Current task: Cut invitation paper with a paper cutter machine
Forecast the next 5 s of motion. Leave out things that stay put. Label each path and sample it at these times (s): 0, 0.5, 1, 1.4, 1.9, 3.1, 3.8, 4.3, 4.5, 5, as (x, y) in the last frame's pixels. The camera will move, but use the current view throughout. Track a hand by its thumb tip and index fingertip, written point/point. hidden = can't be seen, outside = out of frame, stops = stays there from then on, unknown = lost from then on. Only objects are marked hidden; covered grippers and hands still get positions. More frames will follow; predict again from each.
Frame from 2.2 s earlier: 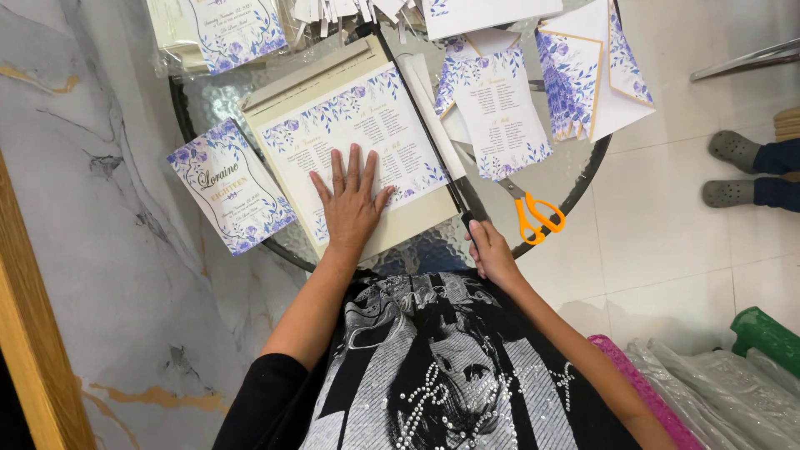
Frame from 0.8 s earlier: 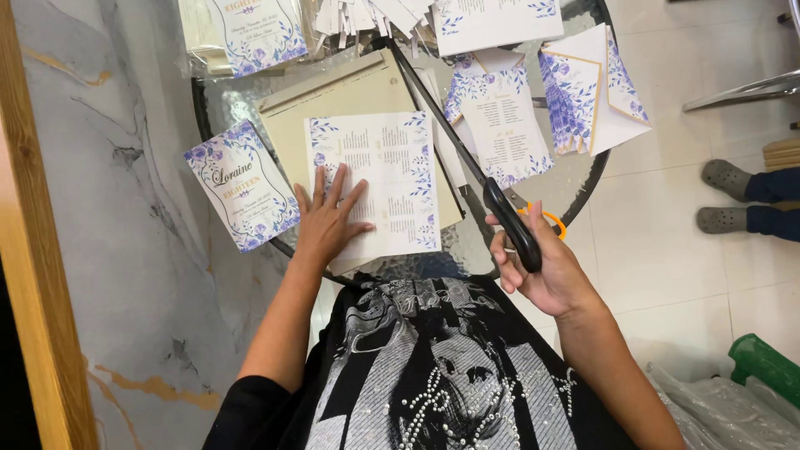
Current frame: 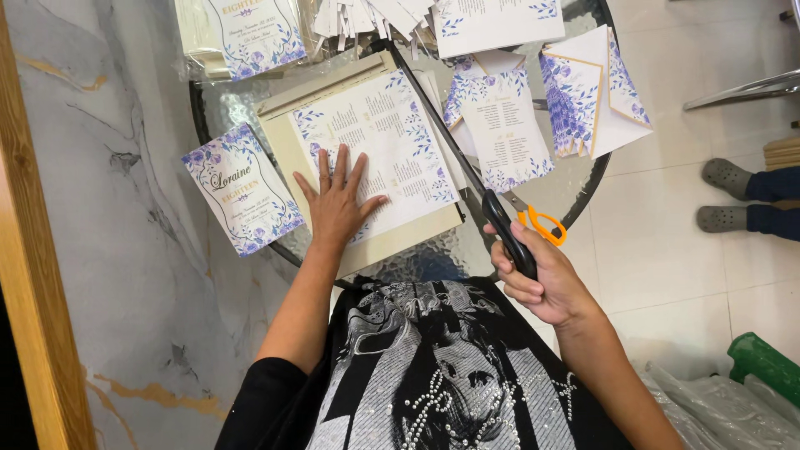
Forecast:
black paper cutter blade arm: (468, 170) (464, 174) (462, 175) (462, 175) (460, 175) (445, 169) (443, 171) (466, 175) stops
floral printed invitation sheet: (372, 156) (373, 157) (375, 157) (374, 157) (374, 157) (372, 157) (372, 161) (368, 182) (370, 186) (361, 162)
left hand: (385, 196)/(365, 155) (385, 196)/(366, 155) (385, 212)/(362, 168) (387, 210)/(364, 168) (388, 210)/(367, 169) (385, 210)/(366, 172) (383, 210)/(369, 176) (379, 228)/(372, 208) (379, 221)/(376, 199) (385, 203)/(369, 169)
right hand: (512, 212)/(500, 253) (507, 229)/(482, 241) (505, 235)/(484, 242) (502, 235)/(482, 240) (501, 234)/(479, 235) (482, 239)/(470, 250) (480, 237)/(468, 249) (522, 219)/(486, 234) (521, 223)/(487, 233) (509, 227)/(487, 242)

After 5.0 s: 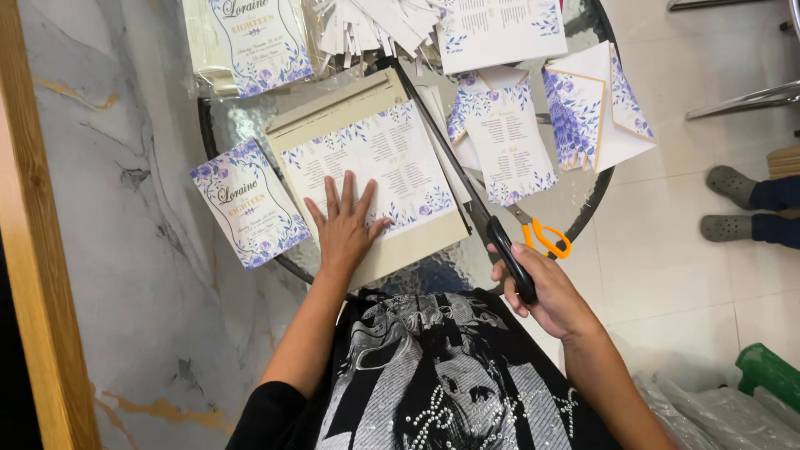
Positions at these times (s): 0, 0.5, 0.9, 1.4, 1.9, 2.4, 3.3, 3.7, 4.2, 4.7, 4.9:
black paper cutter blade arm: (469, 188) (466, 187) (463, 186) (463, 188) (460, 186) (452, 182) (450, 187) (451, 186) (451, 187) (476, 195) (479, 194)
left hand: (391, 217)/(375, 183) (392, 214)/(375, 176) (391, 211)/(374, 175) (395, 210)/(378, 174) (394, 212)/(377, 175) (394, 213)/(376, 177) (393, 214)/(376, 176) (394, 210)/(376, 173) (392, 210)/(375, 174) (374, 186)/(362, 157) (374, 174)/(358, 137)
right hand: (515, 243)/(493, 258) (509, 238)/(492, 267) (509, 248)/(489, 258) (505, 240)/(487, 255) (499, 236)/(481, 260) (489, 242)/(474, 263) (485, 243)/(470, 262) (489, 242)/(474, 263) (487, 244)/(471, 263) (525, 232)/(485, 252) (533, 232)/(490, 249)

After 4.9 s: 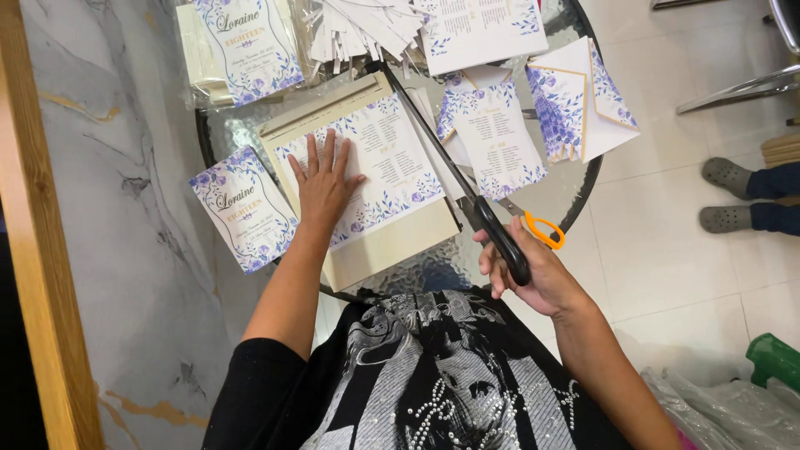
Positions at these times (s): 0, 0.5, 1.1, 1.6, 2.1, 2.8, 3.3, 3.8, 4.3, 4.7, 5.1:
black paper cutter blade arm: (462, 185) (463, 183) (464, 182) (463, 183) (461, 182) (454, 185) (454, 186) (455, 188) (448, 186) (442, 183) (436, 181)
floral printed invitation sheet: (360, 171) (374, 188) (376, 195) (373, 180) stops
left hand: (364, 175)/(347, 140) (350, 195)/(337, 172) (379, 232)/(359, 195) (381, 216)/(362, 178) (384, 209)/(363, 173) (383, 211)/(363, 174) (381, 224)/(356, 185) stops
right hand: (515, 218)/(476, 238) (511, 221)/(476, 233) (514, 220)/(479, 237) (506, 223)/(477, 236) (502, 227)/(473, 238) (495, 236)/(472, 245) (495, 238)/(474, 246) (493, 238)/(473, 250) (486, 240)/(473, 255) (478, 247)/(469, 259) (472, 247)/(464, 258)

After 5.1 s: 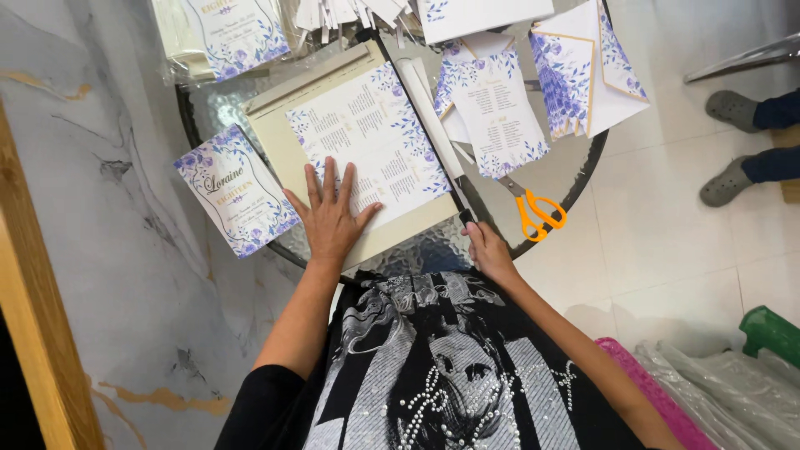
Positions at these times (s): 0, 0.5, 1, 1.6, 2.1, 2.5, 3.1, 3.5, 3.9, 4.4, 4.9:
black paper cutter blade arm: (435, 155) (463, 165) (463, 165) (456, 160) (450, 153) (448, 151) (449, 153) (447, 154) (447, 155) (445, 155) (440, 151)
floral printed invitation sheet: (369, 151) (368, 151) (392, 163) (407, 139) (415, 125) stops
left hand: (380, 204)/(354, 165) (379, 200)/(351, 165) (409, 211)/(400, 194) (403, 193)/(378, 153) (410, 178)/(390, 137) stops
right hand: (472, 224)/(464, 235) (522, 199)/(478, 216) (512, 199)/(474, 212) (508, 201)/(477, 212) (496, 200)/(480, 237) (496, 214)/(475, 223) (491, 216)/(471, 225) (489, 219)/(470, 228) (489, 218)/(470, 228) (489, 218)/(470, 230) (483, 221)/(467, 237)

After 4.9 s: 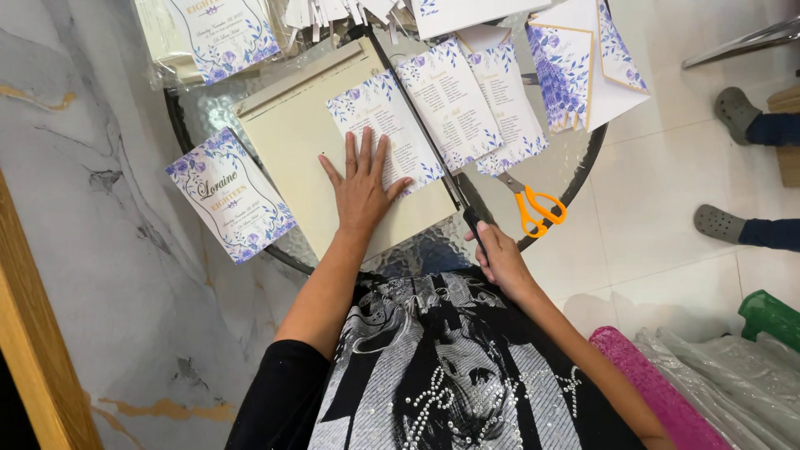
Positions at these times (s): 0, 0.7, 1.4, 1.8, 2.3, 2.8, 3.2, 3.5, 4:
floral printed invitation sheet: (408, 125) (382, 142) (309, 159) stops
floral printed invitation card: hidden (449, 111) (449, 112) (451, 107) (484, 146) (464, 189) (457, 201) (424, 169) (387, 160)
left hand: (411, 179)/(385, 137) (409, 183)/(384, 139) (322, 205)/(306, 165) (316, 206)/(302, 170) (340, 184)/(324, 146) (347, 167)/(329, 126) (404, 185)/(385, 138) (396, 195)/(374, 140) (362, 182)/(353, 160)
right hand: (482, 223)/(466, 239) (470, 224)/(460, 239) (498, 145)/(507, 149) (503, 138)/(505, 137) (546, 124)/(548, 121) (553, 115)/(551, 114) (496, 129)/(493, 129) (477, 143)/(476, 100) (470, 222)/(484, 211)

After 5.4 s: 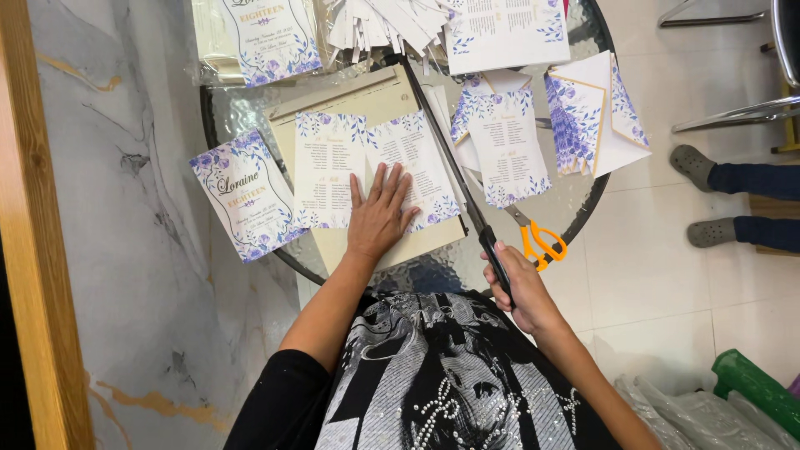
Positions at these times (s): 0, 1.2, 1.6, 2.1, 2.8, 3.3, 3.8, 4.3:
black paper cutter blade arm: (462, 188) (459, 189) (458, 186) (454, 183) (446, 179) stops
floral printed invitation card: (412, 172) (414, 170) (412, 169) (412, 170) (410, 170) (405, 173) (407, 195) (398, 198)
left hand: (421, 208)/(410, 174) (422, 206)/(411, 172) (430, 214)/(412, 171) (429, 216)/(411, 173) (428, 218)/(410, 175) (421, 219)/(410, 179) (418, 255)/(444, 230) (413, 263)/(425, 236)
right hand: (500, 241)/(483, 256) (490, 243)/(476, 257) (492, 242)/(477, 258) (489, 244)/(475, 263) (473, 243)/(468, 263) (478, 242)/(469, 262) (475, 245)/(474, 259) (459, 186)/(473, 179)

